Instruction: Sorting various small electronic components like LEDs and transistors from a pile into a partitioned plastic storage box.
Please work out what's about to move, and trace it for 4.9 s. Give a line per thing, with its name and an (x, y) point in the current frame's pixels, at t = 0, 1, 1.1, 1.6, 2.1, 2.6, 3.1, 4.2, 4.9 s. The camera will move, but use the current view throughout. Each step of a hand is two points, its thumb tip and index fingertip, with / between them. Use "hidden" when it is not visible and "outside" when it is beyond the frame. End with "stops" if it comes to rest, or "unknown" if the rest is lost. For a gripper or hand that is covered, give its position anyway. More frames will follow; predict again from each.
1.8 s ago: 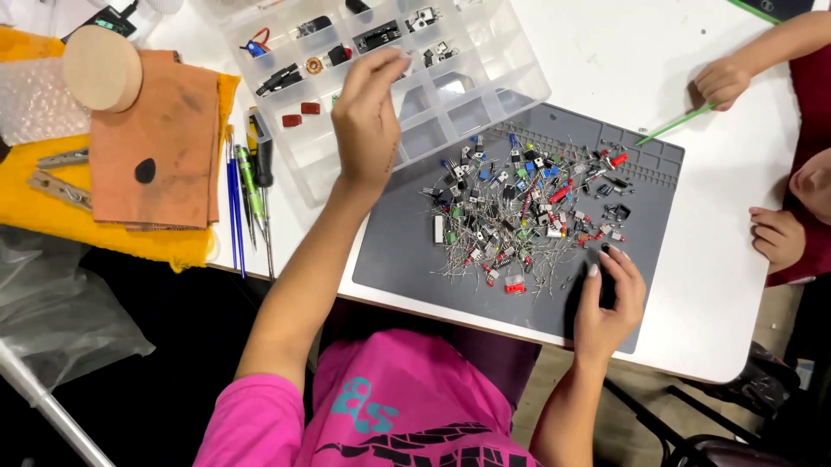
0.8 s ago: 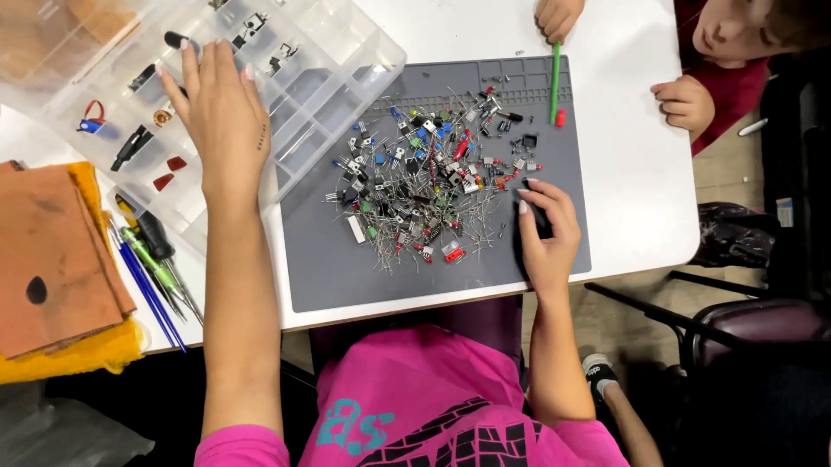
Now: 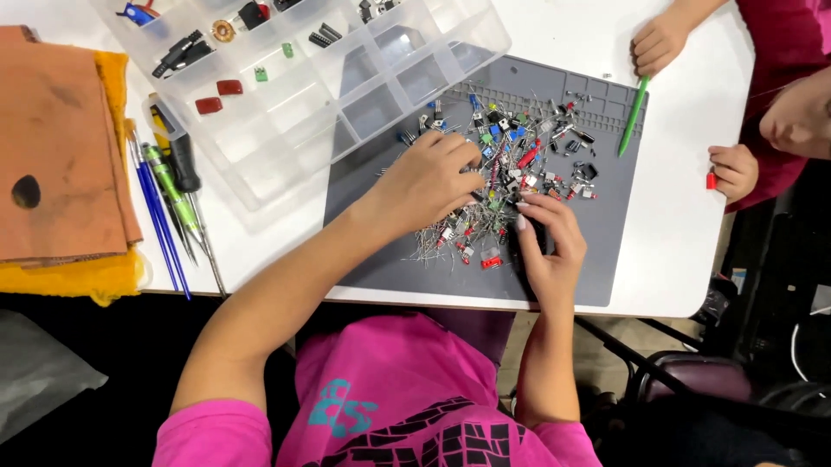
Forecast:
left hand: (471, 200)/(475, 182) (490, 172)/(496, 163) (489, 172)/(498, 165) (480, 169)/(498, 156) (473, 166)/(484, 165) (475, 168)/(483, 166) (475, 170)/(479, 167) (465, 175)/(471, 173) (460, 149)/(466, 139)
right hand: (521, 216)/(520, 206) (549, 201)/(546, 193) (548, 196)/(547, 189) (604, 124)/(629, 104) (604, 124)/(601, 120) (594, 115)/(598, 92) (578, 92)/(591, 82) (591, 94)/(589, 87) (585, 99)/(590, 84)

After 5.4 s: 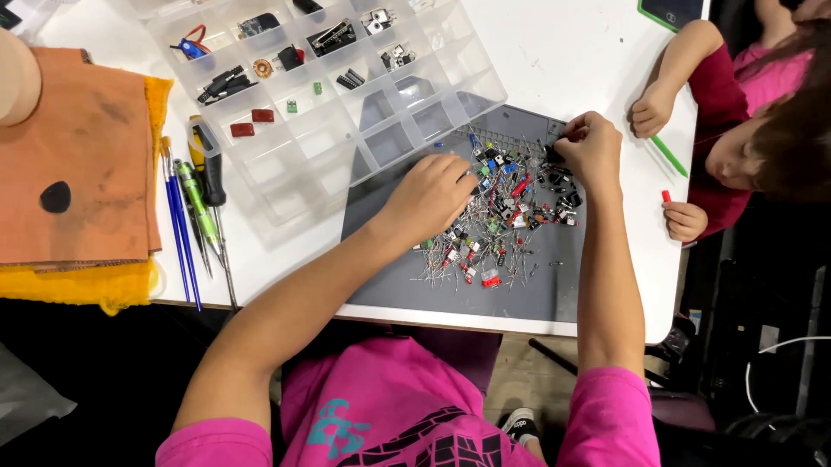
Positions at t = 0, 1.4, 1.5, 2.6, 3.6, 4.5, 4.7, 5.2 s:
green terminal block: hidden (429, 243) (429, 243) (429, 243) (444, 195) (292, 85) (290, 89) (298, 97)
green terminal block: hidden hidden hidden hidden hidden hidden (453, 219) (471, 214)
small glass fuse: (561, 137) (506, 104) (503, 104) (463, 100) stops
left hand: (469, 195)/(470, 182) (451, 181)/(476, 174) (444, 182)/(474, 175) (433, 217)/(437, 199) (448, 197)/(449, 189) (301, 90)/(298, 76) (303, 88)/(299, 80) (407, 105)/(400, 98)
right hand: (567, 144)/(567, 136) (519, 108)/(512, 101) (519, 118)/(510, 109) (466, 222)/(470, 211) (431, 247)/(434, 238) (450, 228)/(454, 218) (460, 218)/(467, 210) (481, 199)/(484, 192)

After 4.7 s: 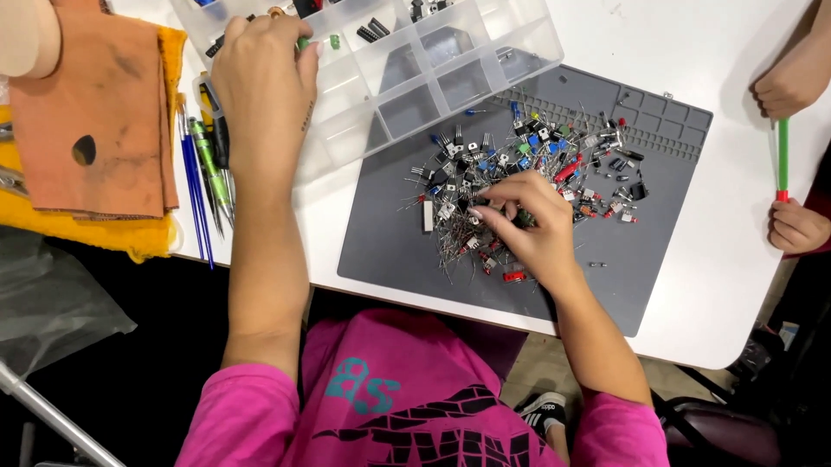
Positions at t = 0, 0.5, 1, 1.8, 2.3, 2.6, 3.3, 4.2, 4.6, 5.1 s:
white rectangular connector: (427, 215) (427, 215) (427, 215) (427, 218) (488, 155) hidden hidden hidden hidden hidden
green terminal block: (303, 43) (312, 54) (320, 65) stops
green terminal block: (478, 202) (504, 197) (442, 146) (331, 56) stops
left hand: (311, 43)/(308, 34) (418, 69)/(409, 60) (492, 159)/(479, 155) (459, 187)/(455, 162) (489, 169)/(493, 152) outside (533, 251)/(531, 218) (518, 244)/(508, 228) (519, 236)/(514, 224) (521, 238)/(519, 224)
right hand: (475, 208)/(484, 199) (508, 185)/(513, 177) (466, 214)/(500, 163) (432, 229)/(449, 218) (514, 185)/(512, 177) (549, 168)/(537, 180) (617, 133)/(599, 154) (567, 220)/(586, 194) (562, 217)/(585, 204) (564, 211)/(586, 209)

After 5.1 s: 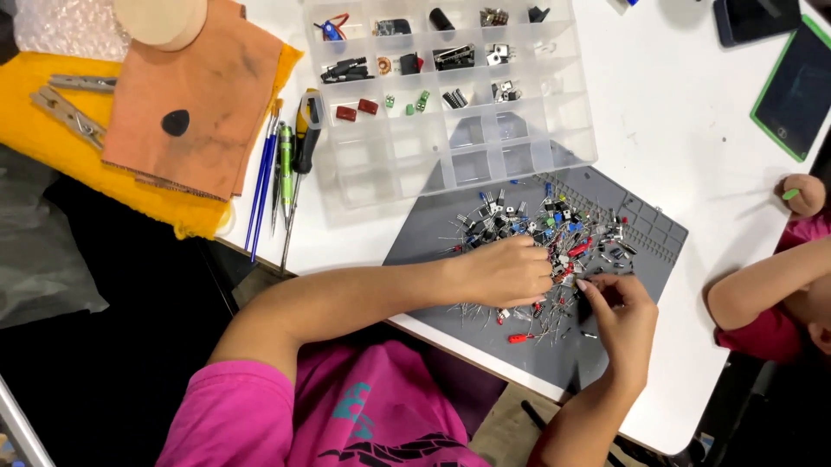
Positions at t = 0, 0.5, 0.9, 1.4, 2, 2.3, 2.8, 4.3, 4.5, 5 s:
small red and silver switch: (583, 280) (582, 286) (565, 273) (557, 221) (541, 216) (535, 203) (560, 117) (547, 121) stops
small black and silver transistor: hidden hidden hidden hidden hidden hidden hidden hidden (562, 272) (584, 226)
left hand: (543, 295)/(542, 283) (550, 292)/(543, 279) (563, 286)/(553, 267) (550, 223)/(546, 222) (545, 232)/(522, 236) (556, 232)/(528, 238) (555, 243)/(529, 250) (536, 277)/(532, 263) (536, 282)/(533, 265) (538, 288)/(544, 264)
right hand: (577, 280)/(595, 283) (576, 288)/(590, 290) (566, 280)/(570, 274) (559, 222)/(566, 209) (546, 214)/(532, 240) (537, 205)/(528, 222) (567, 124)/(561, 114) (579, 289)/(589, 275) (558, 279)/(569, 269) (578, 234)/(586, 225)

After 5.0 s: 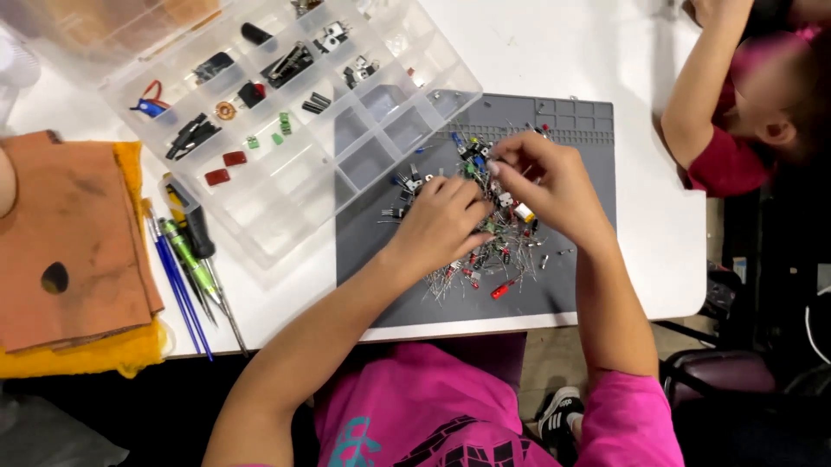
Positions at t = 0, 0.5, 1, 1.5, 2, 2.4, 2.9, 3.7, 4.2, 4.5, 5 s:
small black and silver transistor: (492, 161) (365, 26) hidden hidden hidden hidden hidden hidden hidden hidden hidden
small black component: hidden hidden hidden hidden hidden (509, 193) (502, 204) (495, 195) (364, 17) hidden hidden
left hand: (489, 235)/(483, 211) (486, 233)/(475, 222) (489, 229)/(478, 218) (488, 225)/(480, 212) (462, 196)/(455, 183) (463, 197)/(460, 186) (496, 213)/(495, 191) (492, 200)/(478, 199) (492, 214)/(471, 213) (493, 215)/(474, 211) (480, 186)/(457, 187)
right hand: (491, 172)/(494, 158) (365, 28)/(355, 18) (416, 43)/(406, 43) (519, 221)/(518, 193) (501, 207)/(509, 191) (512, 194)/(512, 190) (505, 205)/(499, 195) (497, 189)/(499, 188) outside/(366, 11) outside/(355, 4) (495, 146)/(494, 147)

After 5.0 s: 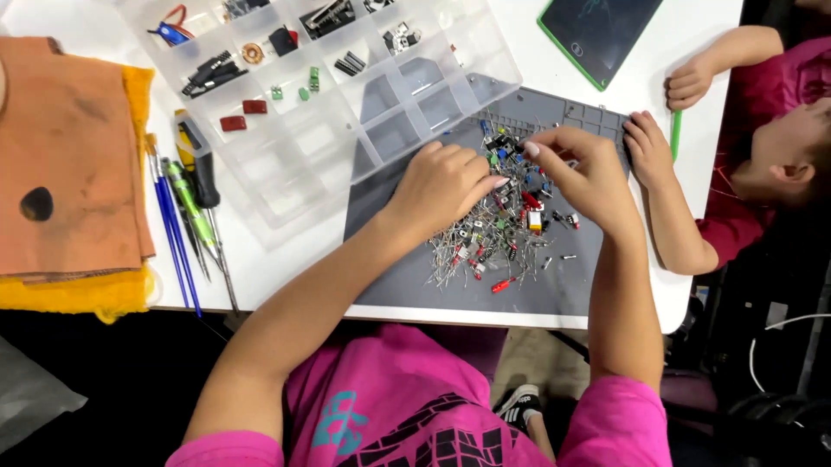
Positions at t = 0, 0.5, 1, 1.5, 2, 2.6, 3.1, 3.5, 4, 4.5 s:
thin black pin header strip: hidden hidden hidden hidden (489, 208) (508, 203) (511, 180) (478, 119) (492, 129) hidden
left hand: (504, 179)/(478, 176) (484, 146)/(485, 144) (486, 144)/(490, 142) (482, 202)/(479, 190) (492, 207)/(482, 201) (521, 216)/(526, 192) (507, 179)/(517, 173) (470, 128)/(484, 106) (483, 140)/(496, 124) (358, 76)/(378, 41)
right hand: (527, 141)/(523, 142) (454, 231)/(460, 195) (491, 203)/(498, 204) (531, 196)/(532, 194) (502, 211)/(504, 201) (513, 211)/(516, 206) (508, 208)/(507, 204) (517, 189)/(512, 190) (516, 180)/(511, 184) (520, 175)/(509, 184)

